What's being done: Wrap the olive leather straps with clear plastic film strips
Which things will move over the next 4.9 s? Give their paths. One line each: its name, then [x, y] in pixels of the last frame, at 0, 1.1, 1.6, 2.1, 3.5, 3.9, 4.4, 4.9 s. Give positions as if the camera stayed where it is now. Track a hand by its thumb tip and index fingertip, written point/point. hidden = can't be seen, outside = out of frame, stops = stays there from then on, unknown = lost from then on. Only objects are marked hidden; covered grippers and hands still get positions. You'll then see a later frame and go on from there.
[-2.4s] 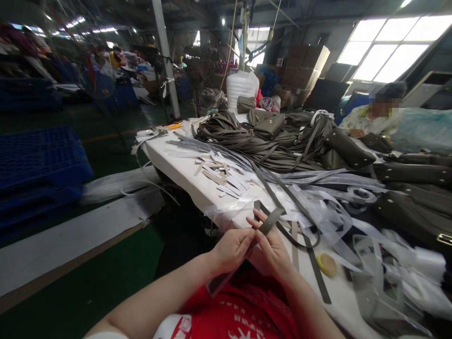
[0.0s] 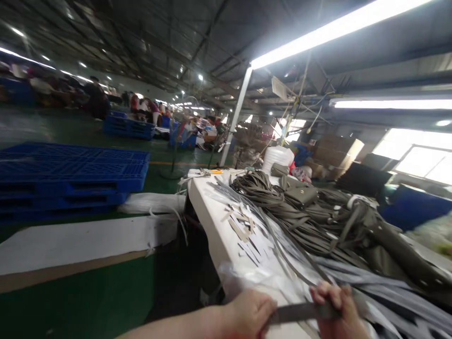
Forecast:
olive leather strap: [300, 312] [306, 313] [311, 310] [316, 307] [349, 251] [350, 268] [357, 279] [364, 280]
clear plastic film sleeve: [272, 318] [274, 318] hidden hidden [286, 299] [296, 311] [304, 317] [304, 334]
right hand: [342, 290]/[335, 311] [326, 288]/[317, 287] unknown

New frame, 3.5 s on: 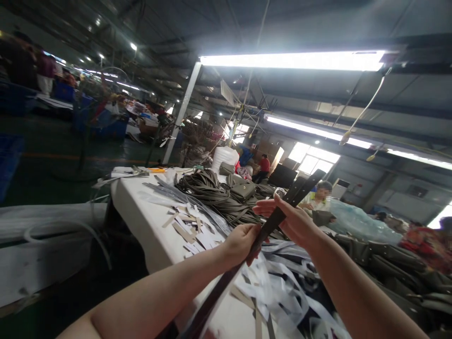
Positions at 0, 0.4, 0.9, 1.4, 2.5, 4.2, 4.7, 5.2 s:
olive leather strap: [267, 230] [269, 242] [273, 248] [276, 246] [286, 231] [216, 230] [162, 267] [257, 211]
clear plastic film sleeve: [225, 282] [229, 286] [234, 289] [231, 305] [234, 303] [243, 255] [176, 271] [263, 210]
left hand: [261, 221]/[266, 243] [260, 239]/[262, 263] [263, 245]/[270, 275] [263, 241]/[268, 265] [287, 216]/[285, 239] unknown
right hand: [278, 194]/[260, 205] [286, 194]/[268, 205] [285, 198]/[266, 211] [289, 198]/[270, 210] [306, 180]/[295, 184] [220, 290]/[218, 297] unknown

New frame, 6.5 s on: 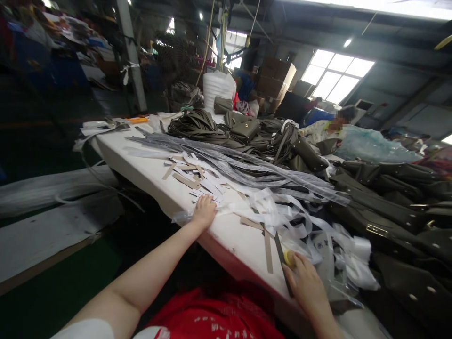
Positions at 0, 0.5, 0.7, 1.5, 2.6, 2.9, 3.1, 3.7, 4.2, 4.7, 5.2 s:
clear plastic film strip: [222, 207] [222, 207] [222, 207] [235, 293] [223, 246] [217, 255] [223, 245] [230, 259] [209, 280] [228, 245] [230, 258]
left hand: [216, 211]/[217, 206] [212, 216]/[214, 203] [222, 222]/[218, 214] [227, 266]/[223, 271] [230, 243]/[226, 240] [226, 240]/[221, 244] [214, 254]/[209, 258] [224, 270]/[233, 274] [220, 249]/[226, 287] [226, 250]/[224, 257] [236, 269]/[235, 265]
right hand: [286, 267]/[290, 255] [248, 255]/[244, 249] [233, 265]/[227, 261] [255, 234]/[250, 232] [215, 253]/[217, 261] [212, 273]/[209, 260] [245, 229]/[241, 227] [228, 261]/[213, 260] [236, 260]/[230, 259] [255, 241]/[244, 236] [240, 249]/[241, 254]

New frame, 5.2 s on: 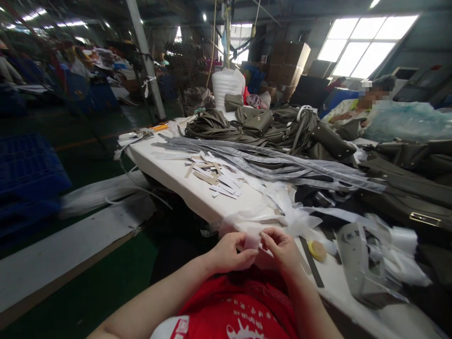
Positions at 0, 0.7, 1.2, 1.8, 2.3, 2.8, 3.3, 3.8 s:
clear plastic film strip: [251, 241] [249, 250] [240, 253] [239, 254] [235, 245] [235, 244] [250, 224] [252, 229]
left hand: [258, 253]/[257, 251] [258, 255]/[251, 267] [248, 256]/[243, 266] [249, 259]/[239, 268] [243, 251]/[240, 262] [242, 250]/[238, 260] [246, 228]/[250, 231] [253, 234]/[252, 241]
right hand: [260, 234]/[262, 240] [250, 246]/[257, 255] [251, 247]/[251, 250] [243, 250]/[246, 253] [247, 221]/[245, 221] [255, 215]/[256, 217] [257, 219]/[254, 219] [269, 209]/[261, 214]

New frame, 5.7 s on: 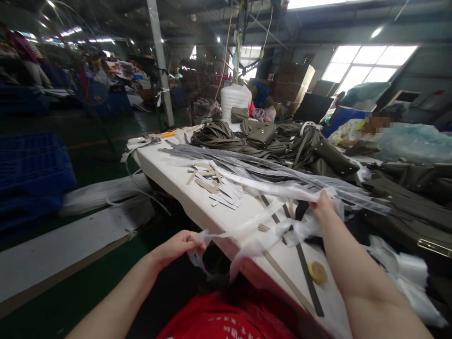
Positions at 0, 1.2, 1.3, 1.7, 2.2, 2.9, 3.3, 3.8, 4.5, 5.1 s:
clear plastic film strip: [205, 239] [186, 230] [190, 232] [201, 239] [234, 262] [243, 268] [212, 244] [201, 240] [221, 250] [230, 254]
tangled bunch of clear film strips: [311, 217] hidden hidden [314, 233] stops
long tan cardboard strip: [286, 278] [286, 278] [286, 278] [286, 278] hidden hidden [243, 301] [259, 227] [278, 248] [278, 248]
left hand: [206, 243]/[205, 252] [187, 232]/[191, 236] [191, 234]/[195, 239] [206, 241]/[208, 246] [233, 271]/[232, 285] unknown

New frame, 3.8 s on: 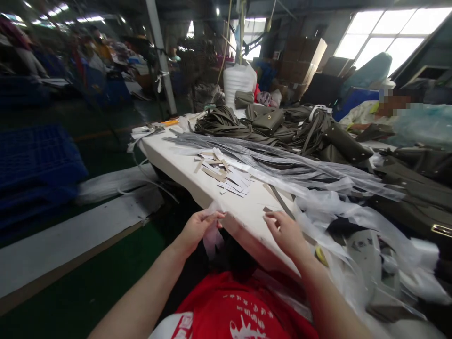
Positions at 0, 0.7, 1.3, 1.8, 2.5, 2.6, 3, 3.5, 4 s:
clear plastic film strip: [213, 224] [234, 234] [242, 237] [246, 249] [241, 244] [242, 245] [246, 249] [243, 235] [245, 230]
long tan cardboard strip: [270, 212] [289, 231] stops
left hand: [219, 215]/[223, 220] [235, 236]/[236, 248] [246, 241]/[244, 255] [238, 256]/[234, 262] [245, 249]/[241, 263] [245, 252]/[242, 263] [249, 255]/[246, 267] [246, 246]/[238, 258] [251, 231]/[251, 243]
right hand: [265, 220]/[264, 219] [243, 221]/[237, 220] [246, 224]/[247, 231] [244, 231]/[247, 238] [249, 231]/[248, 235] [248, 233]/[247, 236] [248, 234]/[257, 241] [246, 241]/[246, 246] [252, 227]/[253, 234]

